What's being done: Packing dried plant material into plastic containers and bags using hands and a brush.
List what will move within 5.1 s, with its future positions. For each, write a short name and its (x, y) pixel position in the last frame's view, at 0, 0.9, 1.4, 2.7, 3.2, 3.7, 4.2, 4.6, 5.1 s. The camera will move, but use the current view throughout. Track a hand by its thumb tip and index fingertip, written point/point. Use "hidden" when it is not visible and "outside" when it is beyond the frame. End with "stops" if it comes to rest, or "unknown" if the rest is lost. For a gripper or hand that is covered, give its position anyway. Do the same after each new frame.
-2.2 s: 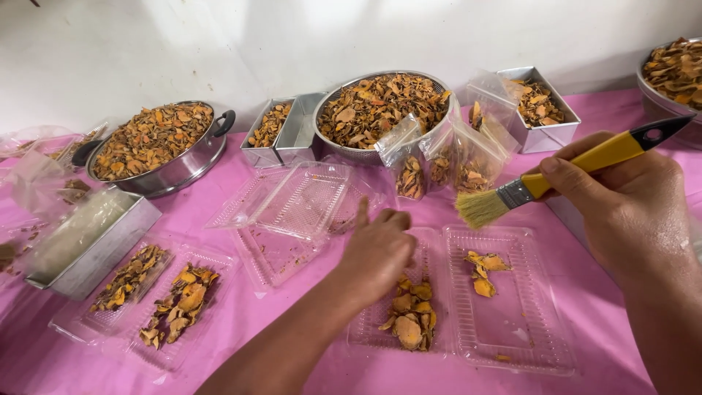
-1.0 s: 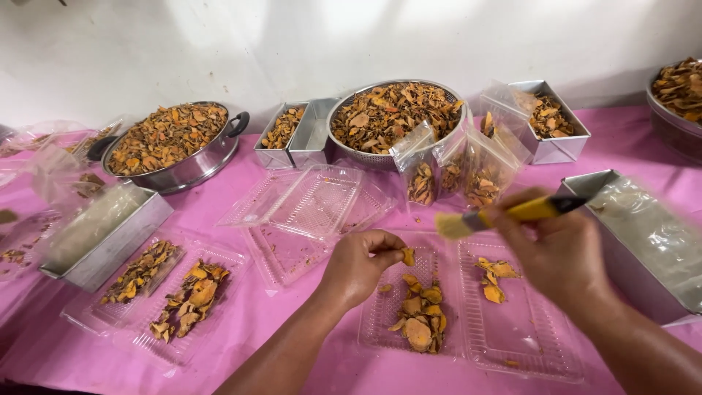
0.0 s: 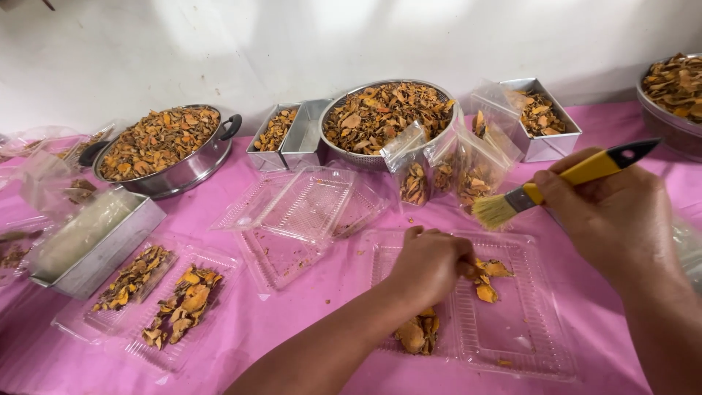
yellow-handled paintbrush: (562, 183) (522, 208) (464, 233) (552, 191) (531, 203) (517, 213) (478, 234) (485, 227) (583, 183)
small orange dried slice: hidden hidden (409, 288) (409, 288) (409, 288) (397, 284) (404, 267) (418, 257) hidden
left hand: (473, 264)/(471, 278) (392, 280)/(389, 293) (400, 259)/(401, 252) (467, 269)/(461, 275) (393, 304)/(402, 292) (406, 282)/(406, 286) (399, 267)/(400, 266) (413, 255)/(416, 252) (468, 246)/(465, 264)
right hand: (538, 180)/(545, 179) (503, 203)/(506, 205) (461, 231)/(457, 229) (529, 185)/(535, 190) (510, 201)/(516, 205) (500, 212)/(500, 209) (459, 239)/(453, 235) (480, 213)/(478, 215) (563, 171)/(560, 179)

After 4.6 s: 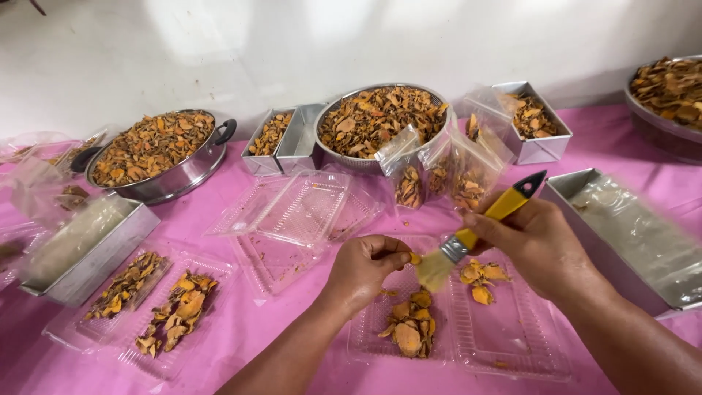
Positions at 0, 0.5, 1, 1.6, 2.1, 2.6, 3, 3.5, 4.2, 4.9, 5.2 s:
yellow-handled paintbrush: (480, 228) (576, 183) (555, 193) (528, 204) (472, 226) (548, 181) (521, 199) (511, 207) (497, 210) (544, 195) (526, 206)
left hand: (409, 257)/(413, 254) (464, 247)/(462, 265) (379, 299)/(379, 299) (384, 279)/(392, 277) (408, 264)/(407, 260) (456, 274)/(454, 282) (376, 312)/(382, 298) (385, 279)/(391, 285) (420, 249)/(416, 244) (386, 314)/(396, 315) (378, 319)/(388, 316)
right hand: (476, 215)/(474, 216) (556, 172)/(553, 180) (529, 187)/(532, 192) (501, 205)/(504, 206) (470, 221)/(466, 216) (527, 178)/(535, 177) (501, 197)/(503, 198) (491, 206)/(492, 205) (485, 213)/(484, 207) (516, 191)/(522, 197) (501, 203)/(506, 213)

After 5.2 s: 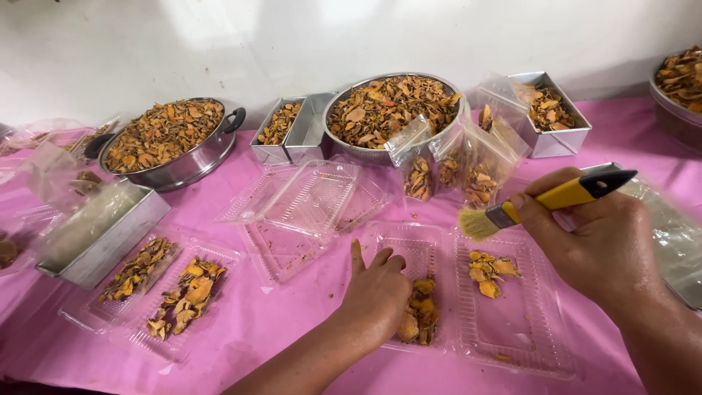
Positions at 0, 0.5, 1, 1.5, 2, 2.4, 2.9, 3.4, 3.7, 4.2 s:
yellow-handled paintbrush: (544, 203) (459, 255) (479, 222) (589, 172) (563, 186) (553, 192) (501, 211) (580, 173) (586, 179) (573, 184)
small orange dried slice: hidden (392, 258) (409, 252) (473, 257) hidden hidden hidden hidden hidden hidden
small orange dried slice: hidden hidden hidden hidden hidden hidden (400, 247) (435, 251) hidden hidden
left hand: (386, 313)/(396, 311) (394, 259)/(394, 260) (399, 251)/(400, 243) (468, 260)/(460, 261) (406, 284)/(416, 289) (415, 287)/(413, 291) (394, 248)/(392, 246) (432, 252)/(428, 249) (464, 258)/(464, 261) (399, 322)/(402, 319)
right hand: (518, 200)/(522, 209) (448, 261)/(442, 250) (478, 214)/(472, 220) (566, 163)/(565, 168) (538, 180)/(543, 189) (526, 189)/(531, 197) (480, 219)/(477, 216) (574, 159)/(569, 157) (572, 165)/(568, 163) (555, 172)/(558, 171)

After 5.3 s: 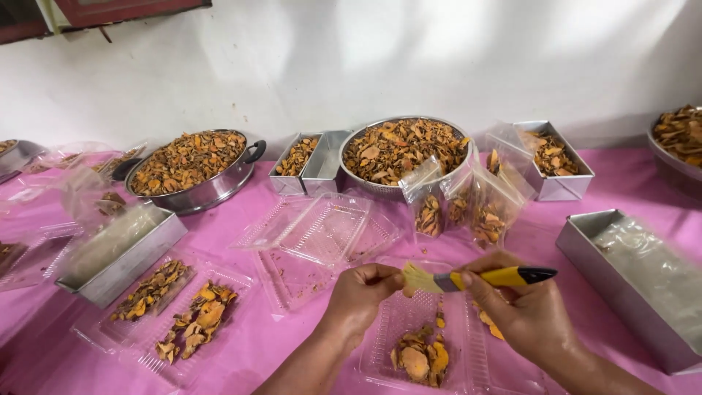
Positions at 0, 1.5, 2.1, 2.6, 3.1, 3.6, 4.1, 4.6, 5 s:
yellow-handled paintbrush: (478, 280) (584, 228) (564, 241) (555, 245) (515, 267) (495, 280) (582, 230) (596, 234) (558, 251)
large tan dried slice: (414, 363) (414, 363) (414, 363) (414, 343) (403, 285) (426, 311) (435, 288) (502, 289) (502, 289)
left hand: (404, 279)/(405, 273) (490, 304)/(487, 306) (404, 368)/(400, 374) (406, 349)/(405, 353) (397, 294)/(397, 290) (413, 319)/(416, 314) (424, 296)/(427, 293) (438, 323)/(438, 322) (409, 366)/(408, 369)
right hand: (464, 280)/(462, 281) (560, 220)/(565, 223) (536, 232)/(542, 240) (527, 239)/(531, 243) (486, 274)/(486, 263) (484, 273)/(485, 275) (552, 231)/(554, 225) (561, 225)/(569, 230) (530, 243)/(534, 242)

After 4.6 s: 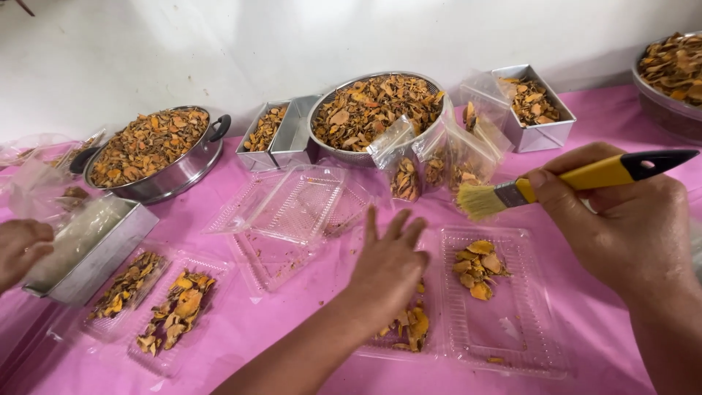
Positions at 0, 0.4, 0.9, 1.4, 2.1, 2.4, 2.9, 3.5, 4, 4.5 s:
yellow-handled paintbrush: (573, 182) (532, 204) (501, 227) (476, 234) (512, 216) (550, 195) (604, 180) (540, 225) (549, 229) (489, 243)
left hand: (417, 287)/(417, 286) (392, 331)/(391, 333) (392, 278)/(389, 275) (393, 269)/(387, 262) (407, 278)/(407, 274) (407, 270)/(425, 257) (466, 271)/(460, 282) (428, 331)/(423, 335) (424, 329)/(421, 332) (400, 303)/(400, 301)
right hand: (536, 176)/(544, 180) (503, 198)/(508, 197) (471, 231)/(471, 225) (469, 219)/(464, 222) (490, 224)/(487, 227) (528, 200)/(523, 207) (590, 160)/(604, 157) (509, 221)/(516, 227) (522, 228)/(528, 236) (473, 245)/(474, 246)

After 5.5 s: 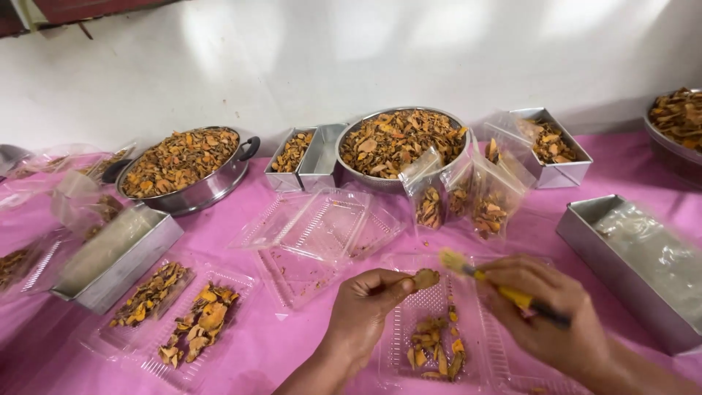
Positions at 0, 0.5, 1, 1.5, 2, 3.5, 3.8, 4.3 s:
yellow-handled paintbrush: (505, 289) (584, 232) (577, 232) (546, 247) (505, 290) (524, 272) (605, 215) (595, 221)
oval orange dried slice: (426, 279) (444, 271) (512, 278) (512, 278) hidden hidden hidden hidden
small brown dried slice: hidden hidden hidden hidden hidden (435, 279) (488, 273) hidden
left hand: (413, 285)/(416, 278) (437, 276)/(438, 267) (442, 311)/(443, 316) (409, 333)/(426, 341) (435, 314)/(435, 299) (436, 280)/(435, 265) (483, 278)/(493, 270) (438, 311)/(449, 311)
right hand: (481, 299)/(483, 287) (557, 224)/(560, 220) (555, 220)/(563, 222) (528, 239)/(529, 240) (496, 286)/(491, 283) (515, 268)/(512, 270) (585, 198)/(586, 209) (574, 206)/(580, 214)

